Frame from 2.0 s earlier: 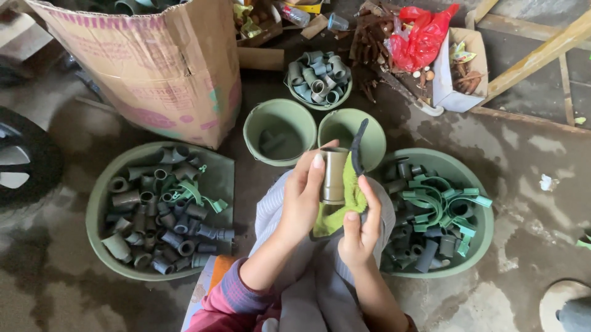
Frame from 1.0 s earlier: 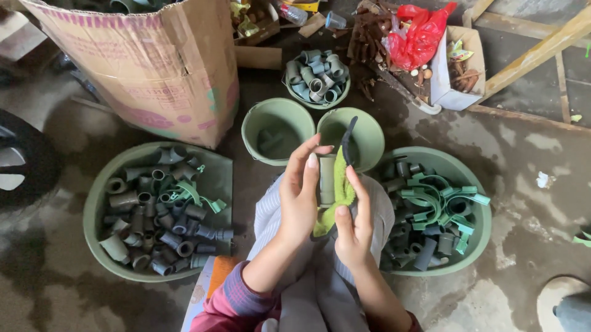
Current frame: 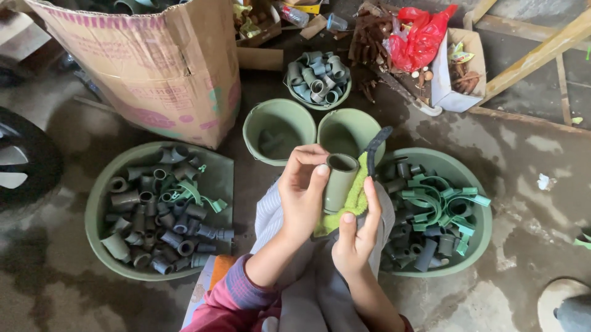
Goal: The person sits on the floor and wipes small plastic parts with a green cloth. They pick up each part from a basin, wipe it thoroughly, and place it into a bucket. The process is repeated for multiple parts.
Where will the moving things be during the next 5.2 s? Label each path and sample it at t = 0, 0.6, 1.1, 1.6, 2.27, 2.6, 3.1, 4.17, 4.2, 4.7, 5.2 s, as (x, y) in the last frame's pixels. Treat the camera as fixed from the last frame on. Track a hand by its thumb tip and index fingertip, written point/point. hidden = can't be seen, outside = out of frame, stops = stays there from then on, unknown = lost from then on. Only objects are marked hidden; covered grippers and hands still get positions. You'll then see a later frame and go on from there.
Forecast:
green cloth with dark edging: (356, 192) (358, 181) (346, 188) (356, 181) (352, 181) (354, 184) (349, 185) (352, 181) (353, 181) (329, 192) (347, 189)
olive-green plastic pipe fitting: (339, 182) (334, 188) (332, 176) (335, 187) (331, 175) (336, 178) (330, 171) (331, 183) (332, 182) (318, 180) (327, 192)
left hand: (324, 165)/(326, 163) (319, 174)/(348, 184) (326, 169)/(332, 141) (327, 185)/(337, 143) (325, 176)/(330, 152) (312, 169)/(340, 151) (336, 176)/(344, 159) (319, 166)/(350, 173) (319, 165)/(355, 163) (303, 176)/(347, 157) (312, 164)/(343, 145)
right hand: (351, 214)/(371, 185) (369, 198)/(377, 160) (352, 216)/(367, 182) (367, 189)/(356, 161) (357, 199)/(373, 165) (360, 192)/(371, 157) (356, 205)/(374, 170) (358, 191)/(366, 155) (359, 189)/(366, 153) (328, 225)/(343, 192) (354, 209)/(359, 174)

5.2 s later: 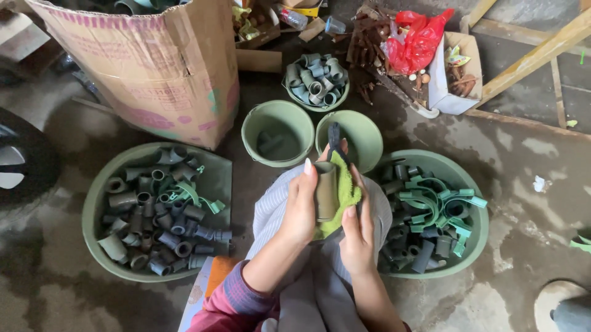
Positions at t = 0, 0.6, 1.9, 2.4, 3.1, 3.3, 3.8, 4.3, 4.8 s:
green cloth with dark edging: (344, 187) (342, 192) (341, 207) (347, 228) (348, 210) (355, 213) (354, 209) (347, 211) (358, 171)
olive-green plastic pipe fitting: (325, 190) (317, 162) (340, 189) (341, 210) (341, 185) (351, 188) (352, 184) (347, 184) (345, 207)
left hand: (310, 162)/(341, 144) (314, 150)/(323, 144) (341, 198)/(325, 138) (342, 180)/(338, 141) (346, 202)/(323, 170) (348, 208)/(358, 197) (342, 207)/(341, 176) (329, 189)/(329, 171) (354, 241)/(345, 180)
right hand: (351, 207)/(356, 172) (343, 210)/(362, 180) (359, 189)/(355, 166) (372, 200)/(373, 187) (387, 176)/(387, 161) (385, 162)/(379, 148) (392, 172)/(391, 160) (384, 189)/(389, 178) (369, 173)/(362, 162)

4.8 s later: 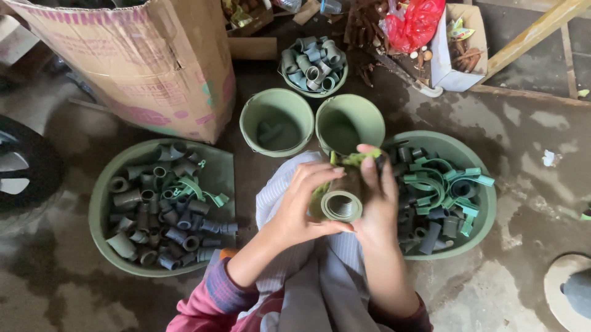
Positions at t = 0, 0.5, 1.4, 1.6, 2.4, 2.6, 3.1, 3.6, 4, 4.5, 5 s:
green cloth with dark edging: (356, 160) (356, 181) (338, 191) (334, 196) (334, 195) (335, 198) (324, 199) (338, 178) (322, 161) (298, 153) (295, 158)
olive-green plastic pipe fitting: (343, 198) (325, 173) (329, 175) (329, 172) (332, 160) (332, 168) (319, 168) (302, 156) (269, 95) (278, 123) hidden
left hand: (354, 233)/(341, 171) (286, 176)/(330, 174) (320, 167)/(331, 143) (322, 180)/(335, 154) (339, 182)/(335, 144) (341, 187)/(328, 149) (313, 149)/(319, 178) (302, 163)/(296, 140) (273, 109)/(263, 93) (279, 125)/(270, 126) (278, 137)/(273, 137)
right hand: (367, 162)/(359, 151) (366, 207)/(385, 184) (352, 171)/(351, 160) (342, 165)/(339, 155) (370, 158)/(372, 146) (367, 169)/(372, 160) (324, 183)/(333, 174) (368, 131)/(376, 127) (294, 103)/(295, 111) (275, 113)/(288, 136) (277, 131)/(282, 141)

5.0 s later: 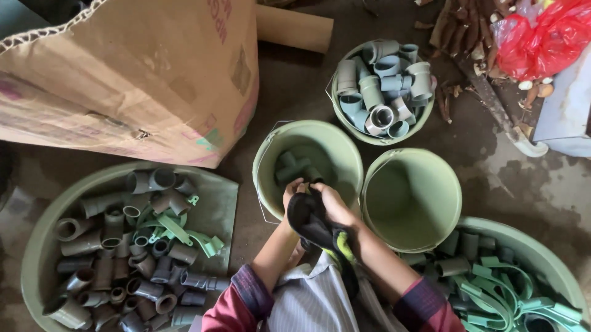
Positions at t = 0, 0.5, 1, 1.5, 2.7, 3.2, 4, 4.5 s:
green cloth with dark edging: (319, 226) (302, 268) (205, 275) (187, 284) outside outside outside outside
left hand: (302, 187)/(295, 181) (281, 217)/(285, 205) (166, 289)/(135, 289) (170, 282)/(148, 281) outside outside outside outside
right hand: (302, 183)/(306, 189) (263, 231)/(280, 231) (189, 272)/(177, 266) (174, 286)/(168, 263) outside outside outside outside

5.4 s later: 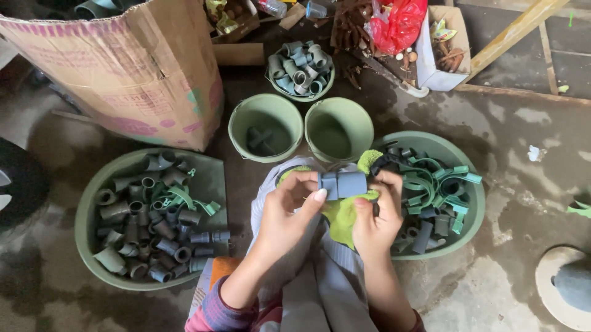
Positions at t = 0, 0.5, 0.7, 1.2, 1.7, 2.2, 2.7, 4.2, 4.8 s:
blue-gray plastic pipe fitting: (343, 184) (357, 182) (352, 182) (349, 182) (335, 182) (348, 182) (347, 180) (306, 169) (335, 185)
left hand: (321, 193)/(320, 177) (347, 207)/(344, 172) (321, 183)/(333, 171) (335, 196)/(346, 177) (310, 175)/(323, 169) (335, 199)/(329, 171) (338, 195)/(325, 162) (281, 165)/(313, 171) (312, 187)/(316, 200)
right hand: (360, 196)/(364, 194) (384, 175)/(376, 171) (382, 187)/(376, 173) (357, 183)/(366, 185) (342, 199)/(355, 196) (368, 180)/(365, 181) (343, 195)/(368, 190) (377, 181)/(370, 171) (338, 191)/(348, 186)

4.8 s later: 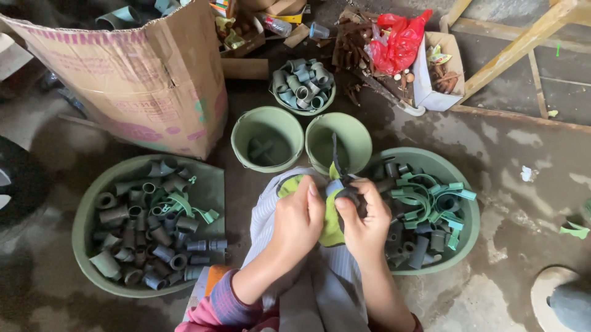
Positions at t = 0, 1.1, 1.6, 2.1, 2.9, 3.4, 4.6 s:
green cloth with dark edging: (332, 212) (345, 216) (336, 218) (336, 217) (337, 218) (343, 218) (338, 221)
blue-gray plastic pipe fitting: (333, 189) (343, 192) (336, 189) (338, 184) (338, 187) (346, 189) (347, 190)
left hand: (311, 190)/(315, 204) (339, 210)/(351, 197) (333, 204)/(331, 176) (325, 190)/(328, 192) (334, 198)/(332, 174) (340, 208)/(338, 170) (346, 210)/(343, 176)
right hand: (336, 195)/(346, 191) (368, 188)/(366, 196) (352, 193)/(373, 190) (353, 199)/(375, 197) (354, 199)/(373, 200) (369, 195)/(385, 196) (361, 195)/(381, 193)

